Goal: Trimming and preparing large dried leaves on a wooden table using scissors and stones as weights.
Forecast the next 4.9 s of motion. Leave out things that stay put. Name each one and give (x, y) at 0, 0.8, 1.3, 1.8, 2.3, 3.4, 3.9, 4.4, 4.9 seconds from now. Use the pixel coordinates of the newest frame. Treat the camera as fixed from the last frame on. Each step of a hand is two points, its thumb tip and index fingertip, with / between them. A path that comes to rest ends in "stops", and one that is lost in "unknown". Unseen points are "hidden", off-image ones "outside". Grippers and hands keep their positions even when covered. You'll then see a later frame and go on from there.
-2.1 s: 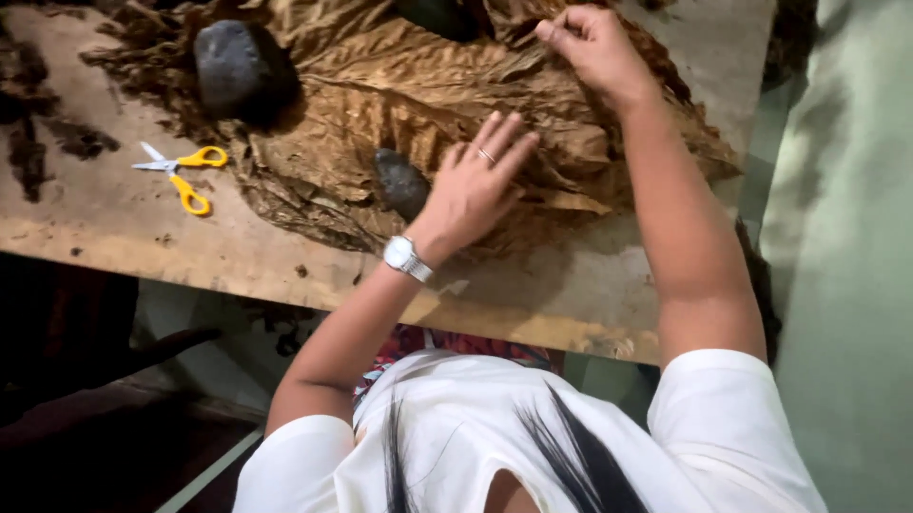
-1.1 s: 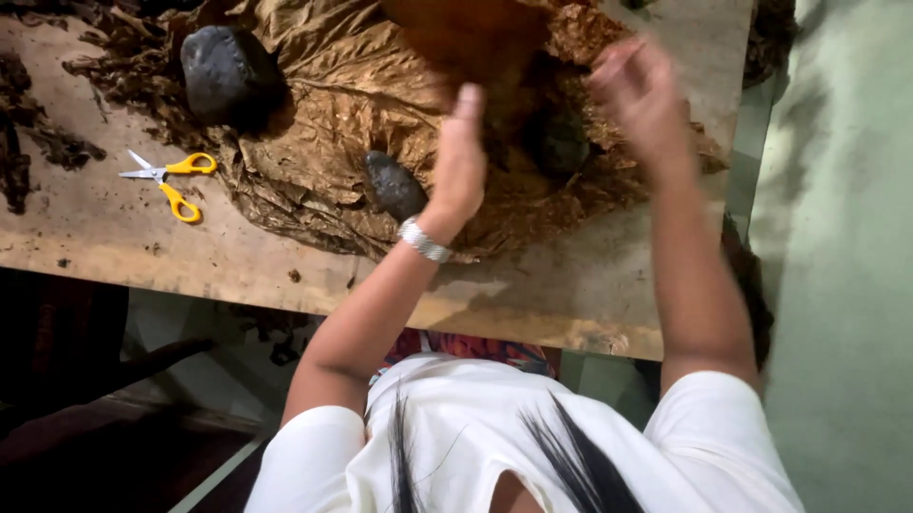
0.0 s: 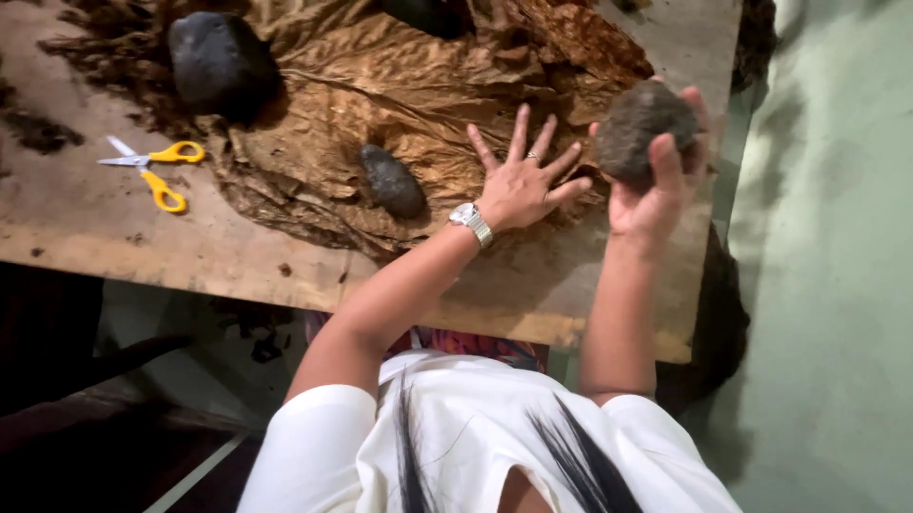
round speckled stone: (643, 134) (555, 149) (559, 148) (560, 146) (580, 122) (579, 111) (582, 121) (611, 115) (558, 132)
large wrinkled brown dried leaf: (421, 107) (421, 107) (404, 96) (457, 122) (464, 128) (416, 109) stops
left hand: (586, 183)/(579, 148) (505, 127)/(514, 96) (536, 73)/(519, 65) (508, 12)/(518, 11) outside (526, 243)/(540, 187) (506, 222)/(510, 162) (504, 227)/(512, 171) (506, 229)/(514, 174)
right hand: (668, 127)/(697, 90) (525, 164)/(565, 120) (535, 159)/(569, 125) (535, 155)/(570, 122) (552, 138)/(593, 85) (552, 139)/(591, 75) (624, 96)/(627, 73) (588, 112)/(624, 68) (531, 157)/(548, 104)

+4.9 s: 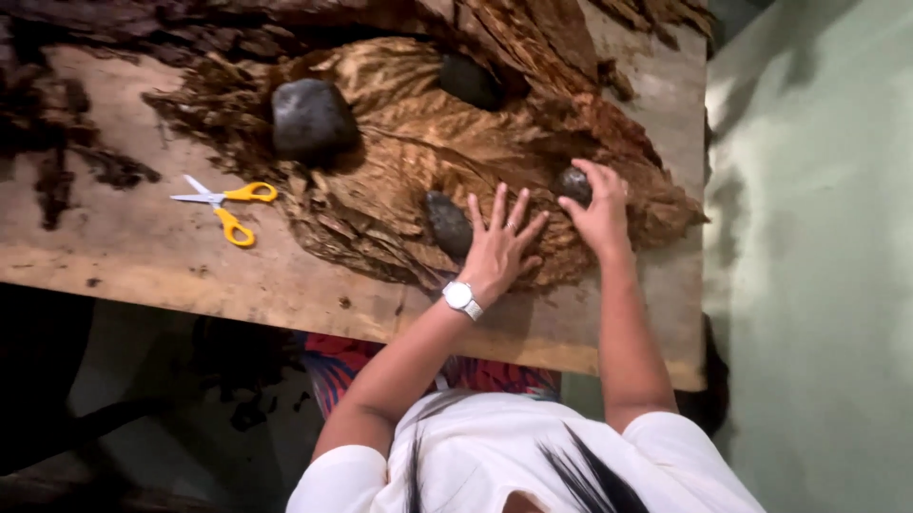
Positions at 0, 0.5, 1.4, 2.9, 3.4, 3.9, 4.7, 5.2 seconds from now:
angular black stone: (469, 81) (469, 81) (469, 81) (477, 46) (492, 72) (477, 59) (440, 109) (440, 109)
large tan dried leaf with a hole: (535, 43) (535, 43) (510, 6) (512, 10) (516, 11) (514, 18) outside (578, 12)
left hand: (540, 264)/(547, 216) (537, 263)/(545, 215) (467, 112)/(468, 59) (495, 91)/(469, 40) (500, 128)/(491, 59) (446, 81)/(418, 51) (440, 81)/(419, 27) (445, 62)/(436, 60)
right hand: (557, 205)/(573, 162) (551, 93)/(552, 85) (521, 87)/(547, 102) (536, 83)/(538, 85) (536, 68)/(532, 71) (492, 90)/(489, 76) outside unknown

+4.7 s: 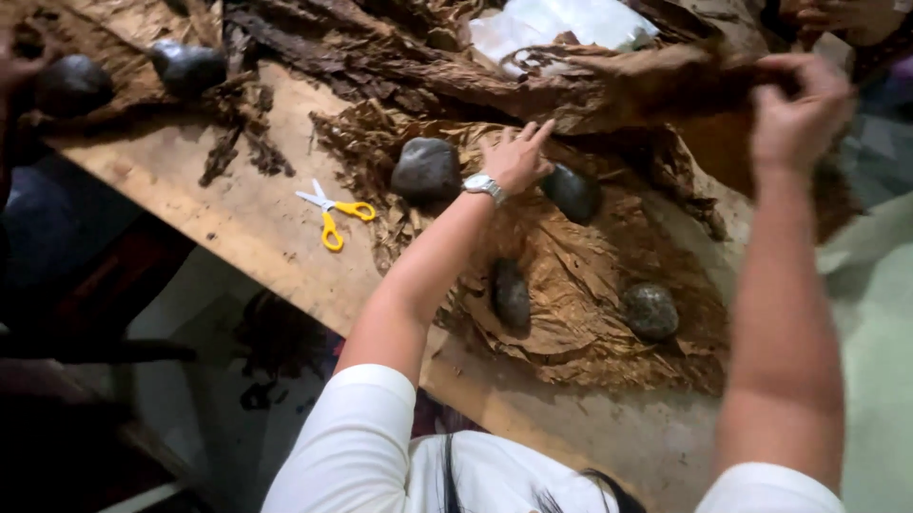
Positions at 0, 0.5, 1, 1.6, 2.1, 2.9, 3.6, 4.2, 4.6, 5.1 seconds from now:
large blocky dark stone: (427, 170) (427, 170) (427, 170) (427, 170) (427, 170) (427, 170) (439, 160) (515, 109) (470, 132) (457, 141)
large tan dried leaf with a hole: (699, 107) (709, 149) (670, 242) (585, 287) (580, 275) (568, 285) (607, 259) (562, 273) (585, 245) (585, 242)
left hand: (557, 167)/(554, 119) (572, 154)/(562, 149) (530, 180)/(531, 170) (489, 228)/(468, 220) (486, 253)/(493, 198) (496, 234)/(492, 191) (501, 234)/(497, 219) (494, 191)/(488, 144) (459, 158)/(451, 105) (447, 183)/(429, 133)

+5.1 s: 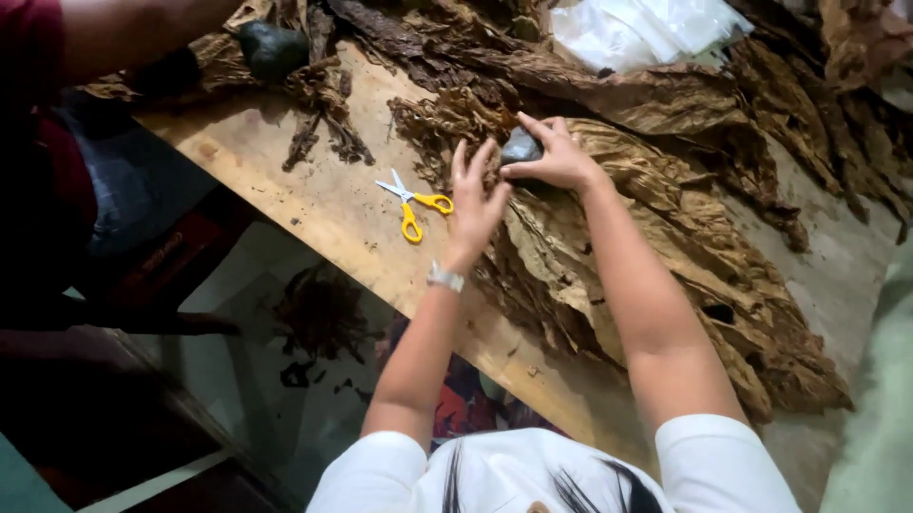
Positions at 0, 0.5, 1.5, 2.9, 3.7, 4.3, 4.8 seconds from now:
angular black stone: hidden hidden hidden hidden hidden (643, 164) (678, 148)
large tan dried leaf with a hole: (656, 264) (663, 285) (665, 286) (649, 280) (653, 284) (654, 272) (663, 263)
left hand: (511, 192)/(499, 141) (514, 264)/(518, 240) (533, 320)/(554, 300) (568, 338)/(572, 337) (600, 176)/(627, 160) (613, 187)/(625, 171) (633, 167)/(636, 165)
right hand: (504, 177)/(519, 115) (497, 188)/(533, 104) (571, 346)/(579, 325) (715, 274)/(746, 257) (726, 256)/(737, 245) (638, 178)/(654, 154) (664, 157)/(687, 135)

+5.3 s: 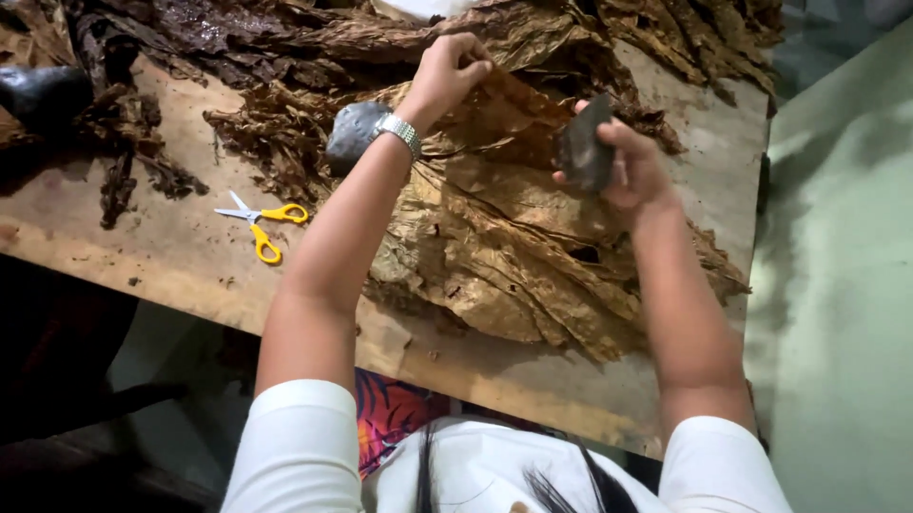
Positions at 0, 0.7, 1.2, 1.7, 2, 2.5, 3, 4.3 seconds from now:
angular black stone: (586, 144) (537, 123) (514, 118) (503, 109) (509, 130) stops
large tan dried leaf with a hole: (521, 235) (525, 229) (518, 227) (495, 228) (495, 228) (529, 253) (526, 213) (492, 246)
left hand: (489, 65)/(486, 70) (470, 73)/(479, 66) (487, 90)/(485, 84) (487, 120)/(494, 89) (411, 257)/(435, 236) (491, 247)/(497, 244) (514, 240)/(525, 227) (463, 337)/(474, 325)
right hand: (597, 134)/(576, 113) (522, 118)/(553, 88) (504, 135)/(524, 88) (493, 133)/(519, 89) (561, 201)/(576, 181) (470, 322)/(473, 295) (454, 279)/(475, 240) (587, 369)/(623, 332)

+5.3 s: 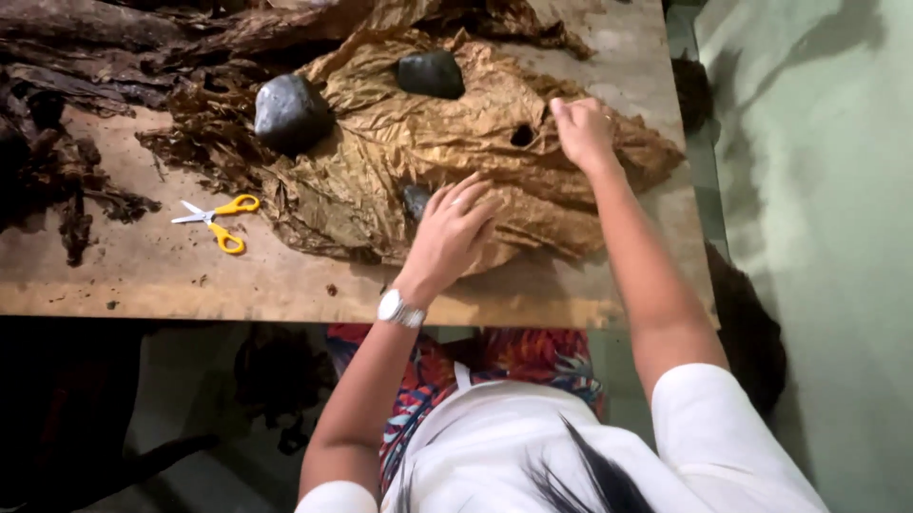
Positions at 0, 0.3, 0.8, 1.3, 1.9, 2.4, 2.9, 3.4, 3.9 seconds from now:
round speckled stone: hidden hidden hidden hidden hidden (661, 69) (548, 164) (556, 162) (556, 161)
large tan dried leaf with a hole: (464, 150) (450, 145) (438, 148) (439, 150) (434, 155) (443, 166) (423, 167) (459, 184) (459, 184)
left hand: (496, 224)/(501, 204) (535, 209)/(526, 158) (532, 189)/(524, 153) (532, 179)/(576, 143) (545, 202)/(548, 185) (569, 149)/(566, 141) (555, 104)/(552, 104) (482, 73)/(491, 66) (413, 115)/(401, 106)
right hand: (547, 106)/(551, 119) (530, 96)/(535, 105) (521, 103)/(516, 87) (534, 80)/(533, 64) (578, 159)/(547, 114) (640, 62)/(668, 32) (529, 177)/(546, 144) (534, 175)/(564, 132) (426, 89)/(424, 54)

